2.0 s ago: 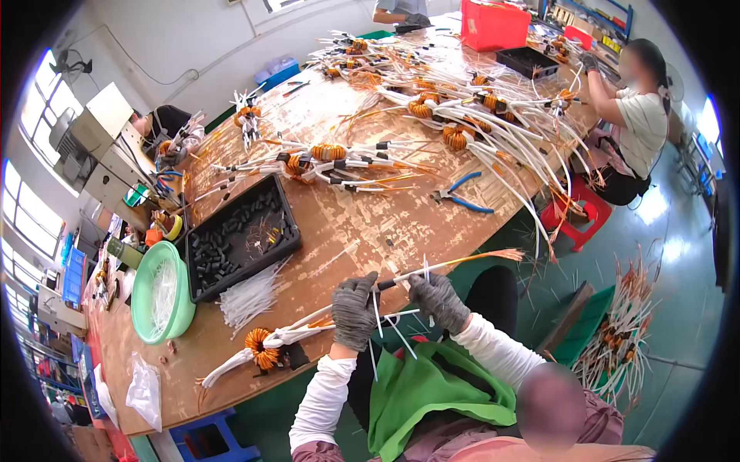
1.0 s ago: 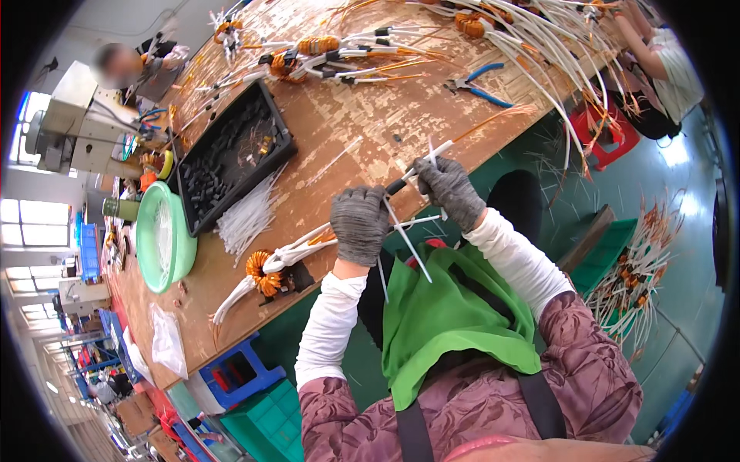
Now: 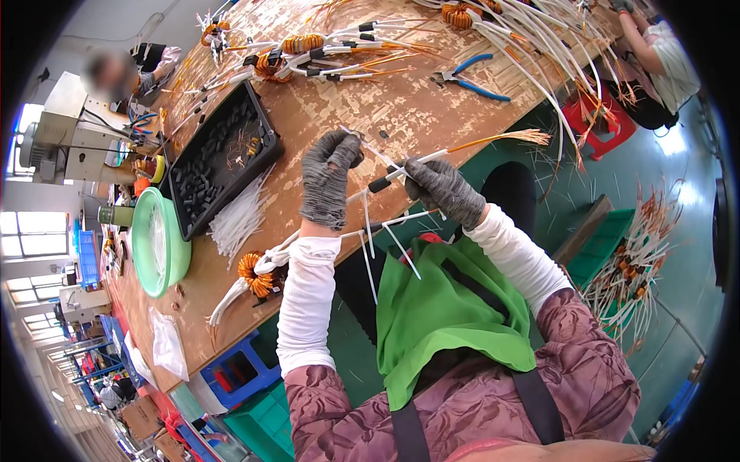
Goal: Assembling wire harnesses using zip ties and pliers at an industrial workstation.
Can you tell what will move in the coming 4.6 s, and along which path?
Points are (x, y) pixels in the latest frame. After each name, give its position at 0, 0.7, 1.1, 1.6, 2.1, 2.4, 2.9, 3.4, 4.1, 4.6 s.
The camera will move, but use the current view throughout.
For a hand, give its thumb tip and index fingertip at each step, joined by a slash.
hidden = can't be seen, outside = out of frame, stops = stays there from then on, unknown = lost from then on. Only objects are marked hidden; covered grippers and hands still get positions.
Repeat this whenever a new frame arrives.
white zip tie: (383, 157) (388, 162) (389, 171) (392, 185) (388, 176) (391, 189) (396, 210) (401, 231) stops
white zip tie: (441, 213) (440, 223) (440, 228) (438, 229) (415, 187) (415, 191) (347, 187) (281, 185) hidden hidden
left hand: (355, 139)/(358, 137) (374, 143)/(379, 143) (373, 168)/(381, 160) (384, 181)/(382, 171) (395, 193)/(397, 184) (400, 212)/(408, 197) (396, 206)/(399, 187) (394, 281)/(400, 267) (354, 290)/(356, 283) (347, 250)/(395, 251)
right hand: (412, 164)/(400, 178) (410, 167)/(405, 174) (401, 179)/(400, 196) (401, 181)/(396, 194) (407, 194)/(403, 204) (410, 213)/(403, 208) (400, 214)/(406, 227) (297, 132)/(293, 170) (477, 109)/(473, 58) (475, 94)/(477, 71)

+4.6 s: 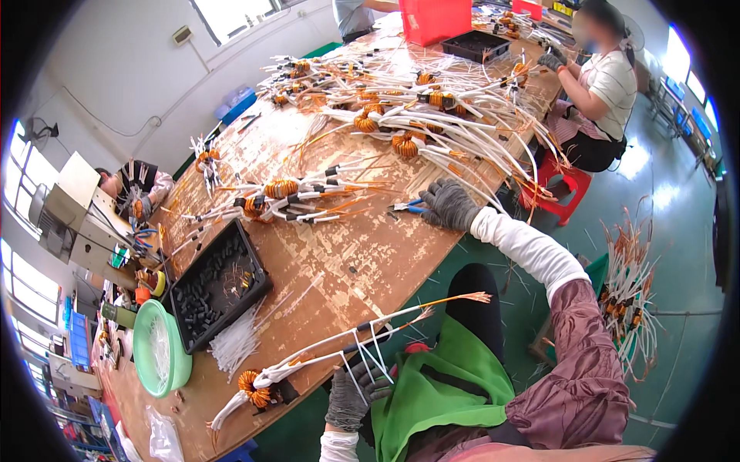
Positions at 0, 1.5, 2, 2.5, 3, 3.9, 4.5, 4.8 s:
blue-handled cutting pliers: (409, 207) (387, 271) (392, 272) (400, 282) (397, 284) (394, 296) (392, 294) (390, 307)
white zip tie: (377, 348) (377, 346) (374, 346) (376, 353) (378, 336) (367, 328) (371, 329) (372, 332)
bunch of white zip tie tails: (363, 365) (365, 357) (363, 354) (367, 358) (347, 338) stops
left hand: (333, 367)/(376, 364) (360, 357)/(380, 351) (361, 353)/(375, 351) (363, 358)/(376, 356) (360, 342)/(378, 340) (365, 339)/(382, 337) (367, 341)/(385, 337) (369, 344)/(387, 340)
right hand: (428, 216)/(428, 194) (411, 277)/(394, 255) (415, 279)/(400, 257) (421, 288)/(407, 268) (427, 277)/(402, 256) (424, 291)/(398, 274) (420, 285)/(396, 268) (422, 298)/(394, 281)

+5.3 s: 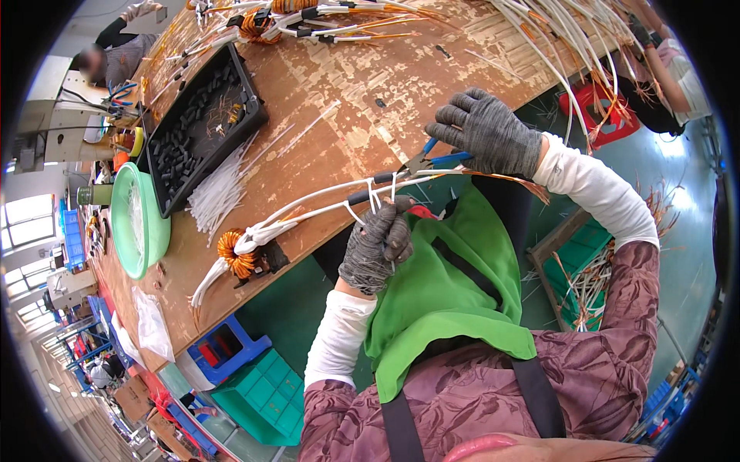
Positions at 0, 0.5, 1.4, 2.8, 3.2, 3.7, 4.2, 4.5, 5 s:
blue-handled cutting pliers: (429, 158) (430, 156) (400, 172) (407, 174) (381, 182) (388, 182) (401, 122) (431, 78) (435, 83)
right hand: (465, 160)/(436, 128) (462, 160)/(436, 126) (433, 158)/(408, 139) (439, 172)/(416, 145) (408, 174)/(382, 149) (413, 173)/(383, 149) (434, 126)/(413, 99) (458, 87)/(446, 57) (292, 224)/(273, 202)

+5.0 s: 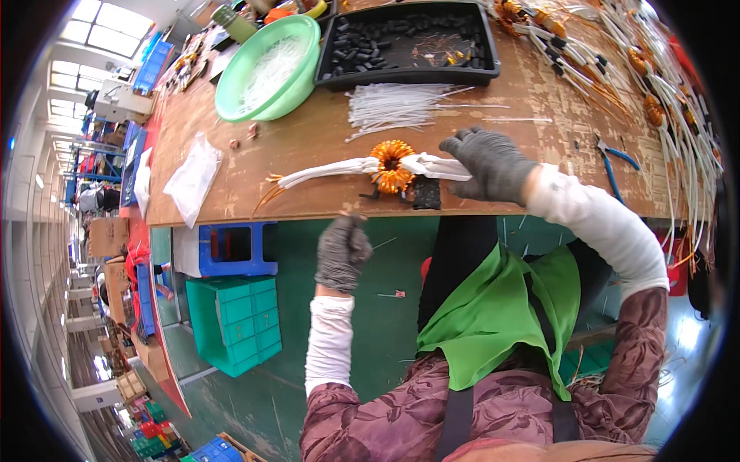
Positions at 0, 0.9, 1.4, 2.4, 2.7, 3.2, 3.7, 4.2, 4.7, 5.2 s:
copper coil with white-sleeved wires: (393, 166) (103, 263) (440, 164) (466, 152) (471, 150) (457, 150) (460, 152) (458, 149) stops
left hand: (346, 214)/(363, 220) (92, 319)/(134, 220) (454, 167)/(442, 139) (537, 160)/(530, 160) (535, 160)/(528, 163) (536, 157)/(524, 157) (532, 151)/(521, 154) stops
right hand: (462, 179)/(458, 149) (431, 271)/(419, 234) (548, 270)/(544, 260) (551, 168)/(554, 165) (551, 171)/(561, 170) (662, 156)/(662, 152) (559, 181)/(563, 175) (633, 157)/(635, 155) (593, 150)/(595, 148) (625, 137)/(625, 126)

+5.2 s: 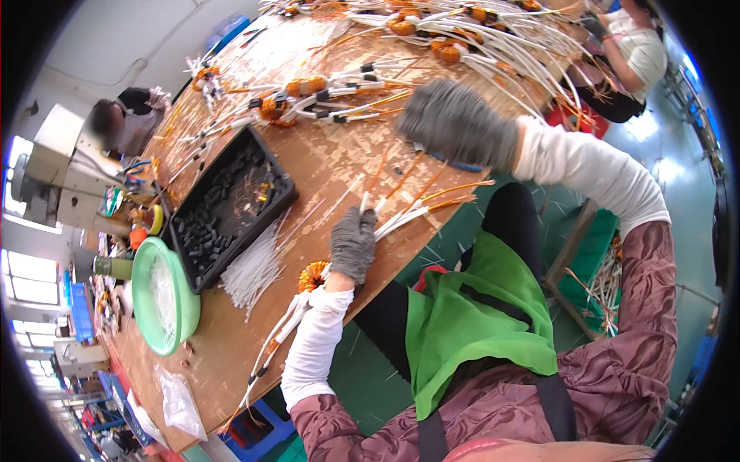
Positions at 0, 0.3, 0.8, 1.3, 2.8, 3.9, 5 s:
copper coil with white-sleeved wires: (314, 277) (328, 274) (341, 274) (357, 279) (363, 274) (332, 268) (317, 274)
left hand: (374, 211)/(370, 216) (391, 206)/(385, 208) (402, 209)/(396, 213) (411, 229)/(408, 223) (418, 230)/(414, 216) (394, 214)/(391, 215) (376, 212)/(378, 219)
right hand: (428, 130)/(419, 122) (391, 201)/(387, 191) (331, 79)/(332, 75) (239, 193)/(228, 175) (241, 194)/(236, 184) (230, 159)/(239, 153) (478, 145)/(478, 162)

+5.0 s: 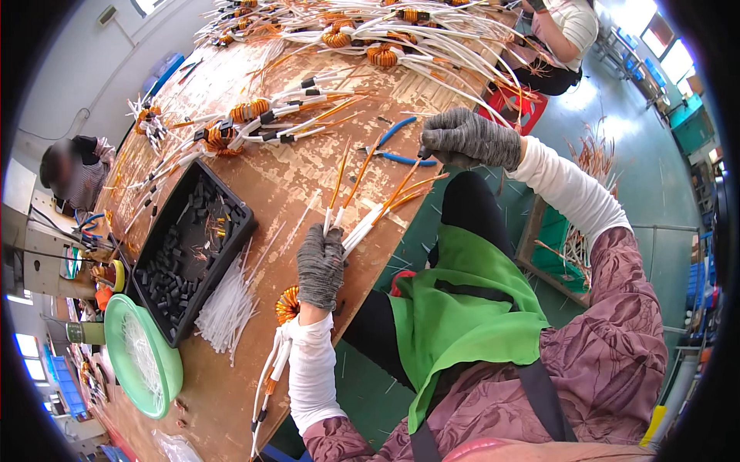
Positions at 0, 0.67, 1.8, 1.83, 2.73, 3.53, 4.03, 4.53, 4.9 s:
short black sleeve: (424, 151) (423, 161) (339, 256) (339, 255) hidden hidden hidden hidden (348, 262)
short black sleeve: hidden hidden hidden hidden (382, 120) (356, 168) (341, 200) (336, 222) (328, 251)
left hand: (336, 229)/(339, 236) (337, 229)/(340, 236) (324, 223)/(335, 228) (324, 223)/(334, 228) (333, 225)/(341, 233) (334, 227)/(343, 236) (335, 227)/(345, 233) (330, 230)/(340, 229) (308, 228)/(314, 223)
right hand: (427, 138)/(429, 155) (433, 167)/(424, 157) (346, 262)/(344, 256) (345, 262)/(343, 256) (394, 104)/(385, 122) (368, 162)/(356, 150) (350, 198)/(342, 196) (339, 219)/(339, 216) (327, 247)/(330, 249)

